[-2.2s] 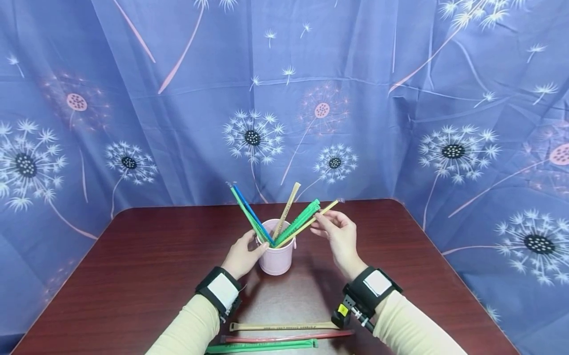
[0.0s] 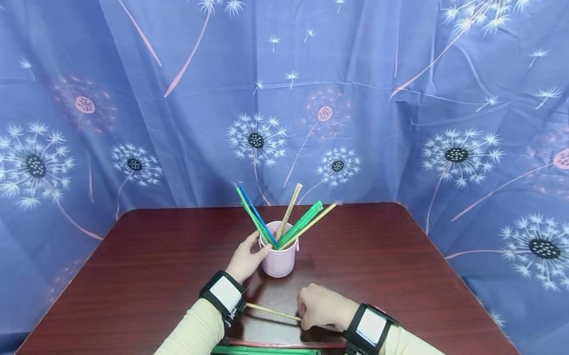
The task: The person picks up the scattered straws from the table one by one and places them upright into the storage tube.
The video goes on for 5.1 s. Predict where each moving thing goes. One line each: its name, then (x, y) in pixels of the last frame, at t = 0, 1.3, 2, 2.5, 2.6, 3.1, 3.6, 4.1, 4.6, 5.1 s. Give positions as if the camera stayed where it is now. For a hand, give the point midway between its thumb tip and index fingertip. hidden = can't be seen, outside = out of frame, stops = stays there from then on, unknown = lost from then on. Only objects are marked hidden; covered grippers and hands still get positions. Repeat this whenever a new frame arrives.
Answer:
brown paper-wrapped straw: (294, 318) (276, 264) (276, 265) (250, 237) (245, 229) (237, 215) (254, 231) (259, 238) stops
left hand: (269, 238) (272, 241) (276, 245) (247, 221) (242, 216) (234, 205) (251, 221) (260, 234) (262, 237) (288, 289)
right hand: (309, 325) (283, 278) (283, 280) (290, 250) (292, 248) (296, 245) stops

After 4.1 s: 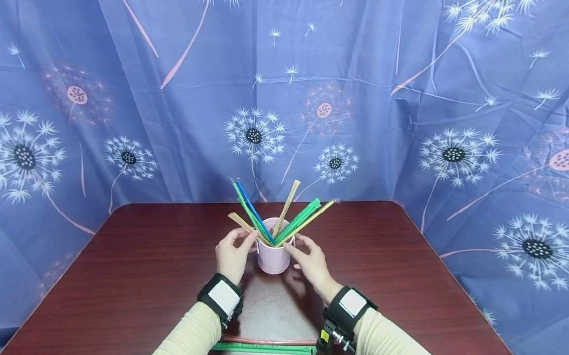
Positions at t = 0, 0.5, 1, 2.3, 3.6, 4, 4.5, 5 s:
red straw in clear wrapper: (286, 341) (286, 341) (286, 341) (269, 277) (290, 241) (298, 234) (313, 224) (332, 208)
left hand: (257, 232) (259, 234) (285, 287) (267, 282) (280, 259) (278, 250) (261, 240) (264, 240)
right hand: (292, 241) (293, 241) (292, 241) (304, 229) (304, 227) (312, 223) (332, 208) (351, 197)

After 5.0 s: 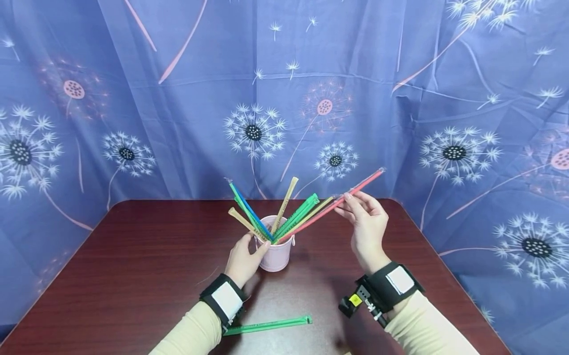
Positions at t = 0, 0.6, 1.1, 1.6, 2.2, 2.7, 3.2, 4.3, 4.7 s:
red straw in clear wrapper: (332, 206) (313, 219) (304, 224) stops
green paper-wrapped straw: (259, 326) (259, 326) (259, 326) (259, 326) (259, 326) (258, 330) (262, 335) (266, 244) (251, 226)
right hand: (351, 195) (327, 211) (311, 221) (308, 222) (279, 293) (282, 328) (293, 325) (283, 267) (295, 245)

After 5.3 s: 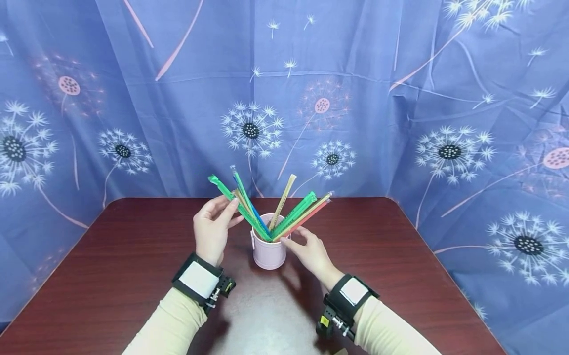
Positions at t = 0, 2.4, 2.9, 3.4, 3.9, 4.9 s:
green paper-wrapped straw: (240, 208) (251, 219) stops
brown paper-wrapped straw: hidden (294, 351) (279, 311) (270, 273) (276, 259) (293, 235)
left hand: (237, 198) outside (285, 316) (274, 276) (282, 259) (260, 233)
right hand: (289, 234) (289, 234) (290, 236) (293, 230) (289, 235) (308, 214)

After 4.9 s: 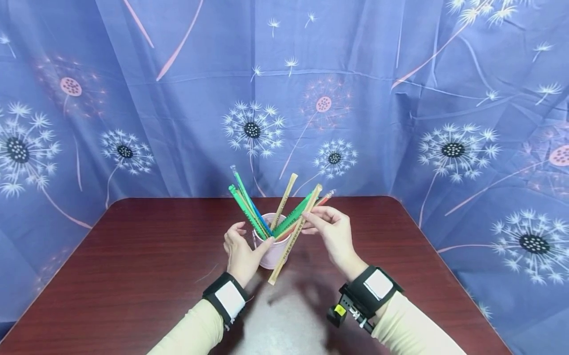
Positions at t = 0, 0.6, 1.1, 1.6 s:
brown paper-wrapped straw: (295, 235) (312, 205) (309, 204) (296, 221)
right hand: (309, 214) (330, 188) (325, 189) (307, 214)

